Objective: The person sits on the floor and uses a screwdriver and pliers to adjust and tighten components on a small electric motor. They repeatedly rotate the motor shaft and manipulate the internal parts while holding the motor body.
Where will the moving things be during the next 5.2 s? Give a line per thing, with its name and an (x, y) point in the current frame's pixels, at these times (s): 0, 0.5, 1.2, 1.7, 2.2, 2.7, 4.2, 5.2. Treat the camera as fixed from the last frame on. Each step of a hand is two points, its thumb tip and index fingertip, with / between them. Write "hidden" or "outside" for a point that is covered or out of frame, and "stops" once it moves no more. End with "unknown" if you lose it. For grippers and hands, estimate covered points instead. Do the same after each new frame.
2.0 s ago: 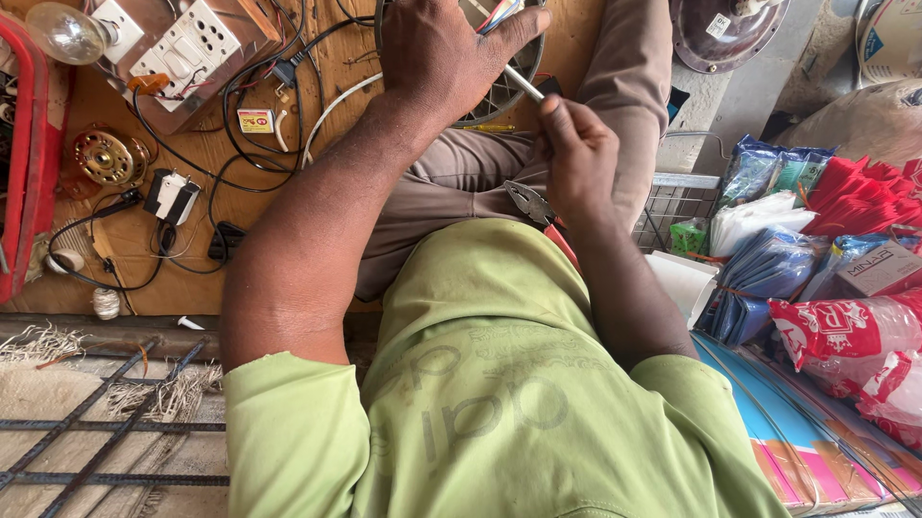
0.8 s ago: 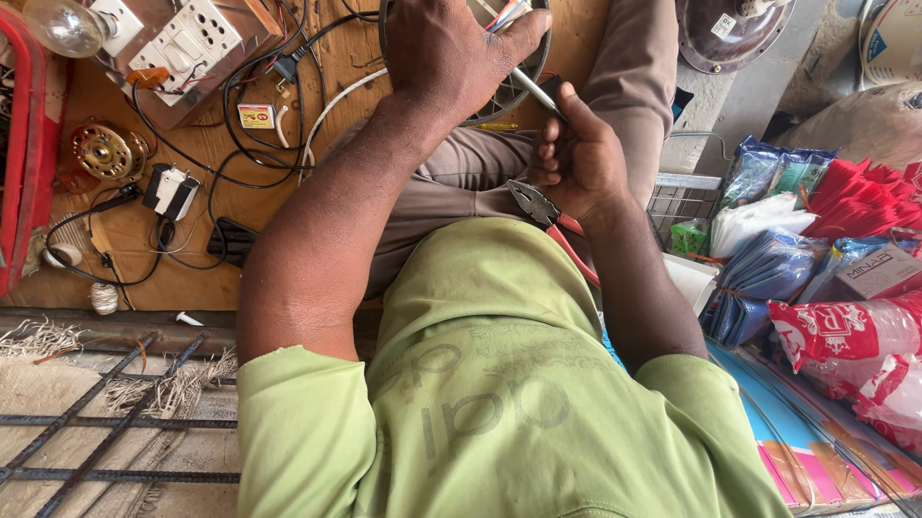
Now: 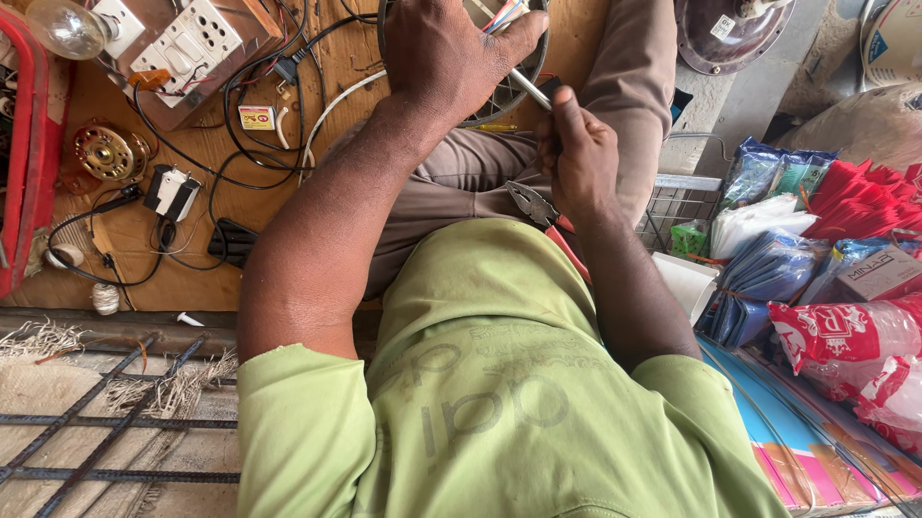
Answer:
brass-coloured electric fan motor: (473, 17) (472, 19) (475, 20) (474, 18) (478, 20) (475, 22) (484, 21) (509, 39)
red-handled combination pliers: (550, 222) (550, 222) (550, 222) (550, 222) (550, 222) (550, 222) (550, 222) (676, 224)
left hand: (535, 23)/outside (533, 22)/outside (535, 21)/outside (536, 23)/outside (537, 22)/outside (534, 24)/outside (473, 30)/outside (473, 22)/(511, 17)
right hand: (569, 94)/(546, 129) (576, 93)/(548, 117) (542, 118)/(558, 105) (580, 83)/(557, 134) (553, 108)/(543, 111) (573, 94)/(548, 130) (641, 179)/(659, 174) (667, 275)/(670, 234)

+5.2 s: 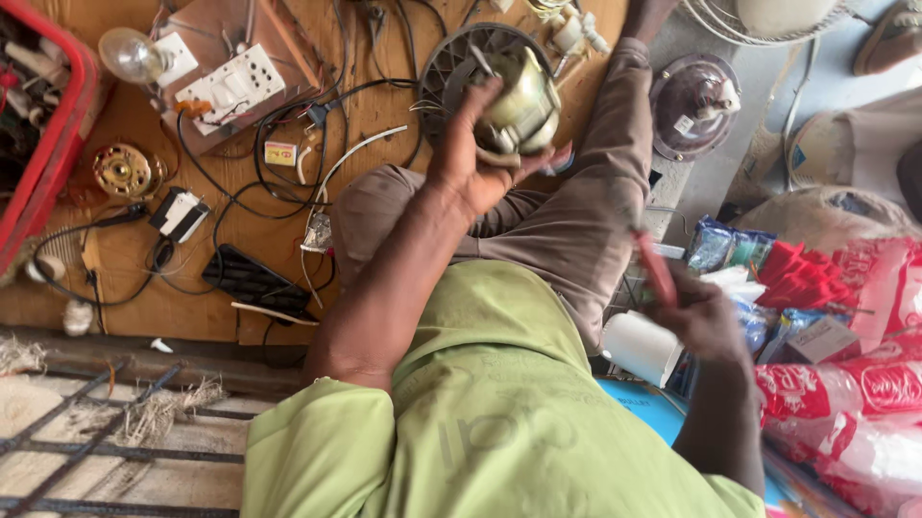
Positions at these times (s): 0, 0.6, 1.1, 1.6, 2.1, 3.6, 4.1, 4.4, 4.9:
brass-coloured electric fan motor: (514, 104) (569, 152) (499, 127) (481, 114) (483, 99) stops
red-handled combination pliers: (651, 259) outside (606, 286) (551, 280) stops
left hand: (488, 87)/(515, 88) (589, 196)/(562, 127) (472, 133)/(498, 116) (432, 98)/(493, 113) (434, 81)/(502, 113) (427, 72)/(502, 114) stops
right hand: (644, 312)/(644, 276) (737, 233)/(860, 146) (603, 315)/(594, 282) (583, 158)/(558, 163) (580, 135)/(562, 163) (555, 157)/(560, 142) (566, 147)/(557, 166) stops

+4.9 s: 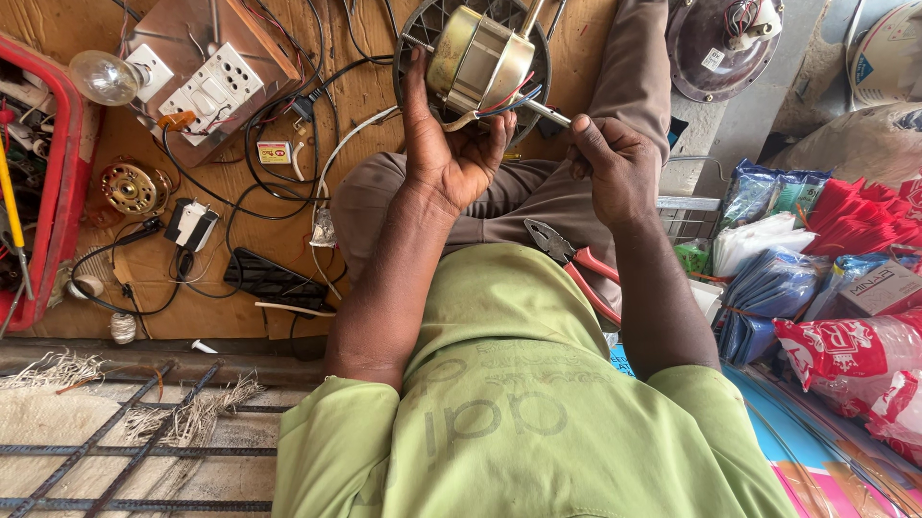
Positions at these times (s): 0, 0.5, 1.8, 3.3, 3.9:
brass-coloured electric fan motor: (480, 63) (478, 65) (477, 158) (489, 62) (483, 52)
long thin metal bolt: hidden hidden (494, 24) (512, 53) (502, 52)
left hand: (409, 52)/(501, 81) (405, 55)/(499, 83) (349, 172)/(351, 165) (486, 83)/(472, 8) (487, 79)/outside
right hand: (580, 118)/(569, 140) (584, 113)/(575, 148) (510, 14)/(520, 27) (550, 56)/(543, 41) (519, 28)/(520, 35)

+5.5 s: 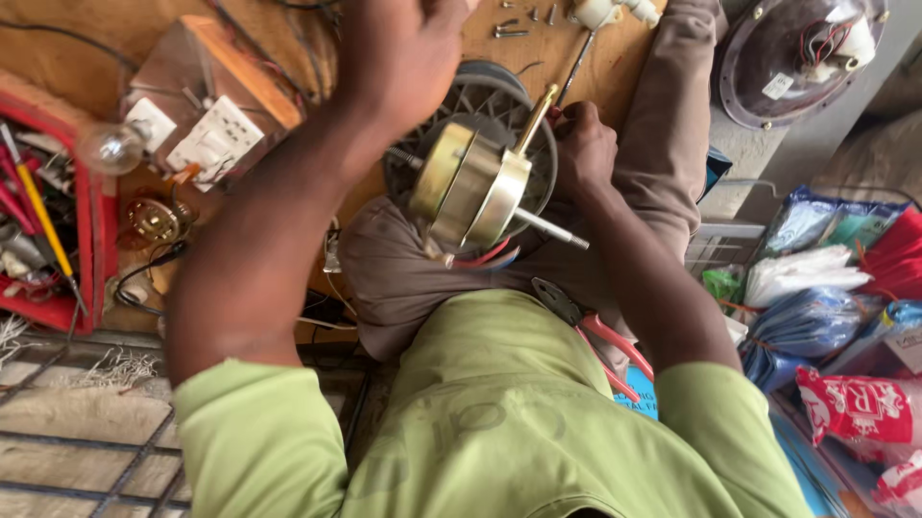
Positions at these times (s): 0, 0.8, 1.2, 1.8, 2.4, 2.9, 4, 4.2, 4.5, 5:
brass-coloured electric fan motor: (470, 190) (486, 197) (485, 198) (489, 189) (486, 177) (478, 183) (495, 169) (487, 182) (487, 177) (500, 179)
screwdriver with dark red handle: (563, 98) (649, 231) (572, 258) (572, 275) (576, 272) (574, 269) (573, 265) (574, 265) (576, 268) (565, 270)
left hand: (438, 12)/(426, 30) (458, 137)/(449, 134) (465, 136)/(456, 135) (477, 128)/(472, 128) (478, 146)/(474, 146) (473, 160)/(479, 147) (514, 209)/(471, 146) (494, 207)/(465, 169) (489, 204)/(464, 166) (495, 208)/(476, 154)
right hand: (547, 119)/(570, 118) (659, 271)/(665, 238) (581, 291)/(591, 258) (598, 290)/(587, 276) (595, 290)/(587, 271) (589, 292)/(586, 263) (584, 291)/(584, 266) (583, 286)/(593, 264) (584, 292)/(591, 270) (577, 291)/(576, 277)

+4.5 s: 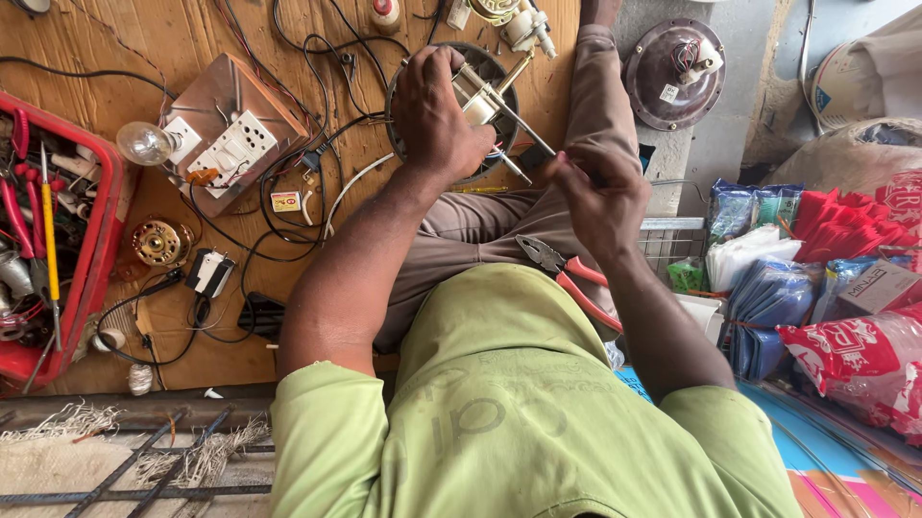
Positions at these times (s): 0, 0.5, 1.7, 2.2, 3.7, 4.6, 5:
red-handled combination pliers: (565, 270) (565, 270) (565, 270) (565, 270) (565, 270) (595, 292) (662, 300)
screwdriver with dark red handle: (547, 148) (539, 158) (544, 154) (552, 153) (545, 153) (636, 246) (692, 249)
left hand: (473, 118)/(453, 62) (478, 121)/(462, 54) (481, 127)/(468, 55) (494, 129)/(478, 56) (479, 130)/(466, 60) (590, 302)/(612, 231) (643, 364)/(708, 298)
right hand: (557, 163)/(560, 157) (552, 168)/(550, 175) (554, 161)/(551, 164) (551, 165)/(559, 149) (556, 158)/(556, 162) (620, 293)/(621, 275) (745, 265)/(739, 233)

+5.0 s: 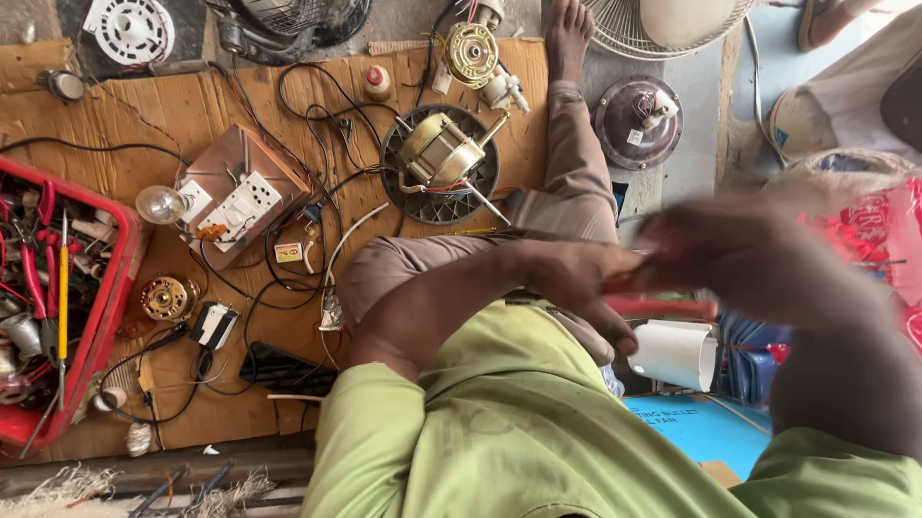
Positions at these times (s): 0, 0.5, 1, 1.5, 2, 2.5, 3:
brass-coloured electric fan motor: (441, 150) (441, 150) (441, 150) (441, 150) (441, 150) (435, 126) (436, 128)
red-handled combination pliers: (634, 295) (261, 117) (328, 69) (376, 69) (335, 84) (337, 89) (356, 78)
screwdriver with dark red handle: (655, 245) (647, 125) (537, 164) (532, 186) (519, 136) (477, 91) (482, 110)
left hand: (618, 349)/(672, 286) (271, 60)/(243, 20) (206, 8)/(250, 18) (298, 8)/(330, 10) (235, 53)/(271, 48) (235, 57)/(274, 43) (253, 38)/(290, 30)
right hand: (702, 254)/(695, 228) (629, 141)/(624, 135) (552, 190)/(549, 166) (548, 209)/(546, 186) (474, 163)/(513, 140) (429, 161)/(472, 101) (437, 165)/(464, 109)

